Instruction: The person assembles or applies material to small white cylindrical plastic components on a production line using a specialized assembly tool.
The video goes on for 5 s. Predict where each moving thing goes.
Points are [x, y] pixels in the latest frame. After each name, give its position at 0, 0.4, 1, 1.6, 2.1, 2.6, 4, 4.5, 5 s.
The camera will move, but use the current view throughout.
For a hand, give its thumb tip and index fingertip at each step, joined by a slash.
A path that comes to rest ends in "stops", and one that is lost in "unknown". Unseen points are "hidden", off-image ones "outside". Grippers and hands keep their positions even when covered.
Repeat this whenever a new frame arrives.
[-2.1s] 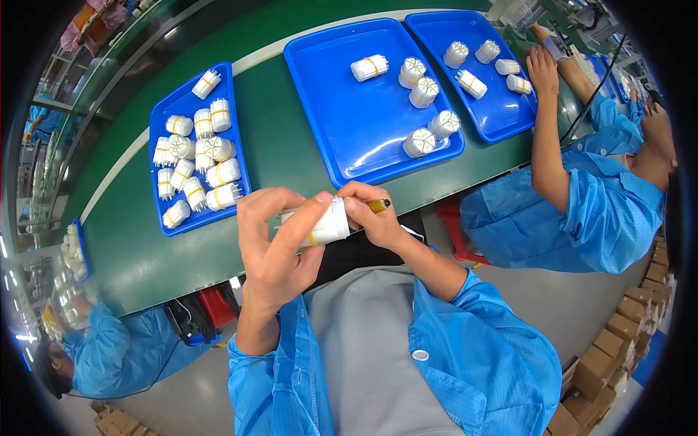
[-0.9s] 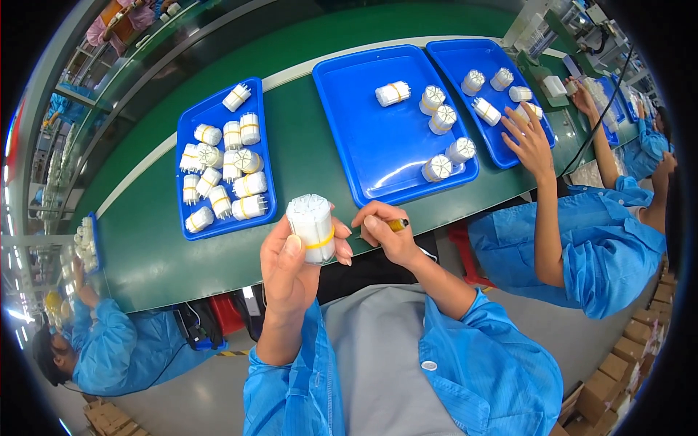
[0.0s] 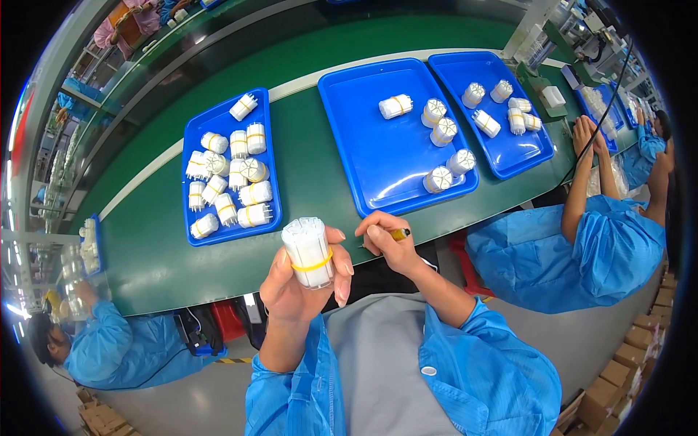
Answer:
yellow-handled pick tool: [395, 235] [398, 235] [438, 261] [437, 242] [437, 242] [434, 234] [401, 235] [404, 246] [407, 246]
white rubber-banded cylindrical bundle: [309, 253] [320, 254] [343, 266] [347, 266] [346, 264] [343, 259] [214, 193] [214, 191] [215, 188]
left hand: [272, 253]/[333, 229] [301, 270]/[336, 224] [367, 274]/[353, 248] [364, 271]/[357, 247] [366, 266]/[355, 247] [365, 261]/[352, 242] [229, 193]/[212, 183] [261, 161]/[237, 137] [436, 186]/[441, 163]
right hand: [369, 227]/[359, 235] [375, 226]/[363, 237] [496, 245]/[438, 279] [422, 224]/[416, 269] [427, 220]/[412, 263] [416, 205]/[409, 252] [413, 208]/[404, 240] [387, 229]/[386, 256] [387, 232]/[386, 257]

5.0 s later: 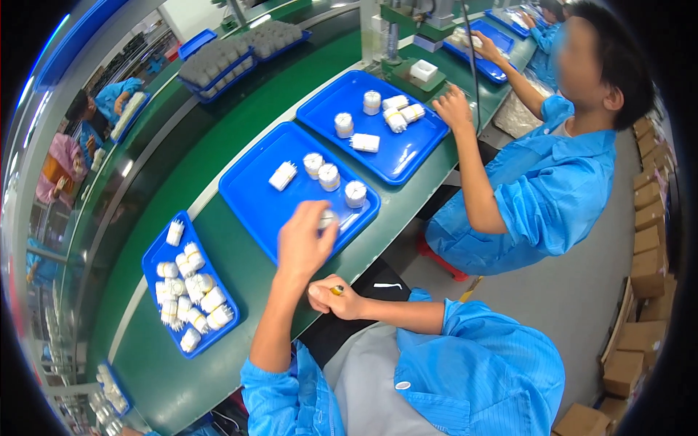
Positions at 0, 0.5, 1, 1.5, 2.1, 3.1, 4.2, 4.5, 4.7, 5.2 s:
yellow-handled pick tool: [336, 291] [338, 288] [319, 283] [332, 286] stops
white rubber-banded cylindrical bundle: [326, 221] [262, 267] [283, 295] [256, 316] [260, 333] [267, 322] [249, 316] [245, 319] [251, 322] [251, 322]
left hand: [334, 229]/[328, 207] [265, 266]/[258, 255] [293, 307]/[268, 287] [260, 331]/[247, 293] [290, 342]/[247, 334] [283, 313]/[271, 309] [265, 320]/[246, 301] [244, 330]/[252, 296] [254, 337]/[258, 298] [251, 334]/[262, 297]
right hand: [310, 289]/[325, 307] [313, 285]/[325, 303] [291, 299]/[283, 283] [310, 284]/[309, 299] stops

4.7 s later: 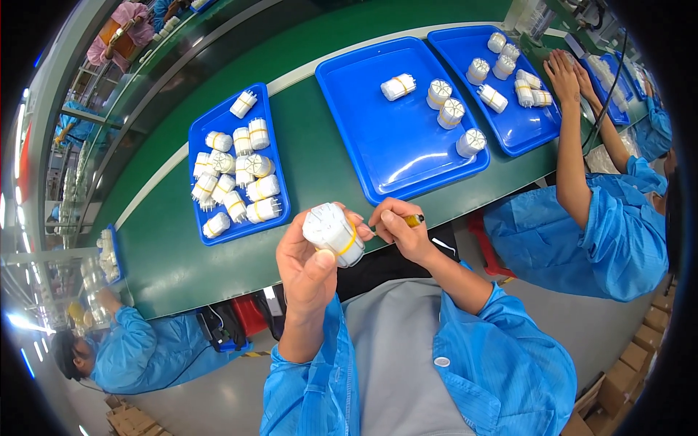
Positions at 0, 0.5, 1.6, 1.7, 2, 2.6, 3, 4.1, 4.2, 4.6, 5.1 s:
white rubber-banded cylindrical bundle: [334, 234] [334, 234] [218, 120] [223, 119] [226, 119] [234, 119] stops
white rubber-banded cylindrical bundle: [450, 113] [450, 113] [450, 113] [450, 113] [450, 113] [432, 120] [329, 151] [350, 213] [353, 219] [363, 241] [373, 231]
left hand: [322, 252]/[337, 204] [317, 247]/[342, 205] [226, 120]/[208, 118] [226, 119]/[207, 116] [293, 101]/[279, 81] [432, 130]/[435, 107] [315, 163]/[318, 145] [363, 247]/[338, 187] [370, 253]/[337, 201] [387, 250]/[358, 238] [391, 233]/[390, 229]

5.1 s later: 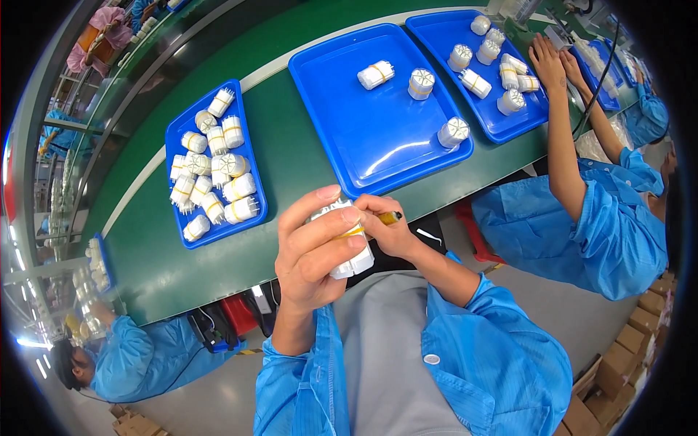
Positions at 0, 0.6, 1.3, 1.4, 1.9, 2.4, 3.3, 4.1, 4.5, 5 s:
yellow-handled pick tool: [386, 218] [383, 218] [416, 220] [433, 226] [440, 241] [435, 230] [435, 220] [429, 204] [425, 221] [422, 216]
white rubber-banded cylindrical bundle: [344, 240] [340, 229] [335, 221] [342, 225] [357, 234] [355, 231] [351, 227] [343, 221] stops
left hand: [365, 238]/[361, 238] [343, 228]/[356, 213] [346, 232]/[329, 195] [352, 237]/[336, 197] [361, 245]/[359, 204] [365, 238]/[360, 199] [361, 233]/[354, 196] [360, 232]/[346, 194] stops
right hand: [356, 213]/[351, 223] [355, 214]/[351, 222] [424, 198]/[405, 231] [474, 203]/[436, 236] [483, 246]/[435, 254] [457, 219]/[432, 244] [461, 193]/[436, 235] [461, 167]/[436, 211] [459, 201]/[423, 235] [422, 193]/[409, 229]

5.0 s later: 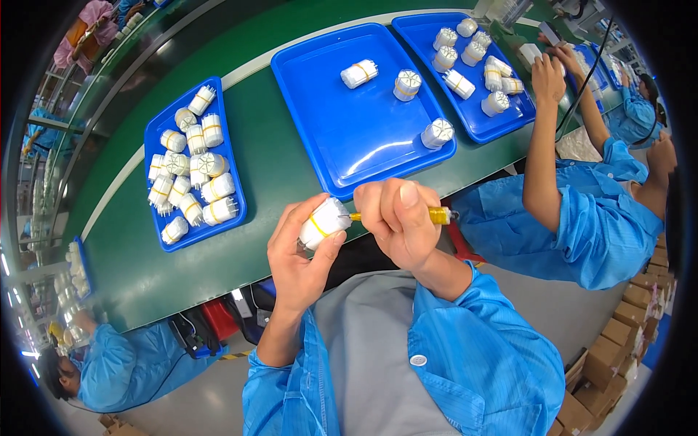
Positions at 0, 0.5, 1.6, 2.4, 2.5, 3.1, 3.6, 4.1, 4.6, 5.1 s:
yellow-handled pick tool: [409, 216] [406, 211] [417, 235] [404, 235] [404, 225] [376, 214] [365, 217] [401, 226] [386, 244] [380, 206]
white rubber-banded cylindrical bundle: [324, 223] [304, 229] [305, 236] [316, 231] [312, 228] [276, 219] [269, 224] [295, 229] [309, 235] [308, 229]
left hand: [341, 234]/[325, 198] [277, 258]/[312, 205] [323, 258]/[304, 210] [338, 246]/[310, 208] [337, 242]/[307, 205] [264, 229]/[281, 191] [240, 227]/[271, 187] [312, 236]/[296, 198] [328, 239]/[310, 201] [328, 235]/[310, 198]
right hand: [410, 192]/[395, 229] [433, 184]/[410, 219] [455, 202]/[423, 240] [397, 217]/[382, 249] [386, 197]/[376, 239] [381, 183]/[375, 218] [366, 189]/[364, 220] [435, 197]/[408, 237] [408, 238]/[385, 254] [376, 172]/[370, 219]

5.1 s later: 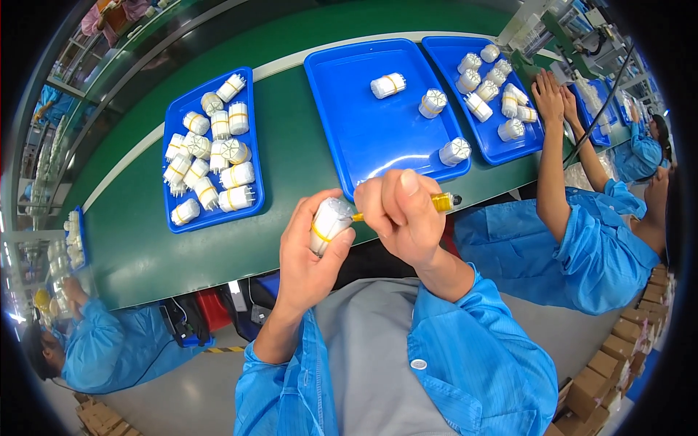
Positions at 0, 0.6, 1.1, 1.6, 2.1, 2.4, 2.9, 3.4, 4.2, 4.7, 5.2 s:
yellow-handled pick tool: [409, 208] [416, 221] [405, 194] [384, 211] [387, 217] [377, 228] [371, 226] [378, 226] [383, 225] stops
white rubber-banded cylindrical bundle: [330, 226] [333, 225] [272, 193] [180, 125] hidden hidden hidden hidden hidden hidden hidden
white rubber-banded cylindrical bundle: [455, 152] [455, 152] [455, 152] [455, 152] [455, 152] [456, 155] [322, 147] [305, 174] [318, 214] [323, 230] [327, 254]
left hand: [350, 233]/[337, 196] [338, 231]/[344, 199] [271, 190]/[270, 164] [186, 124]/[172, 112] [326, 121]/[325, 96] [455, 173]/[468, 147] [325, 148]/[323, 131] [305, 179]/[304, 158] [298, 226]/[327, 188] [320, 264]/[312, 196] [350, 280]/[318, 231]
right hand: [411, 176]/[397, 220] [436, 202]/[406, 235] [429, 159]/[413, 198] [384, 186]/[381, 216] [363, 205]/[363, 230] [351, 225]/[367, 239] [345, 227]/[365, 237] [351, 224]/[369, 235] unknown

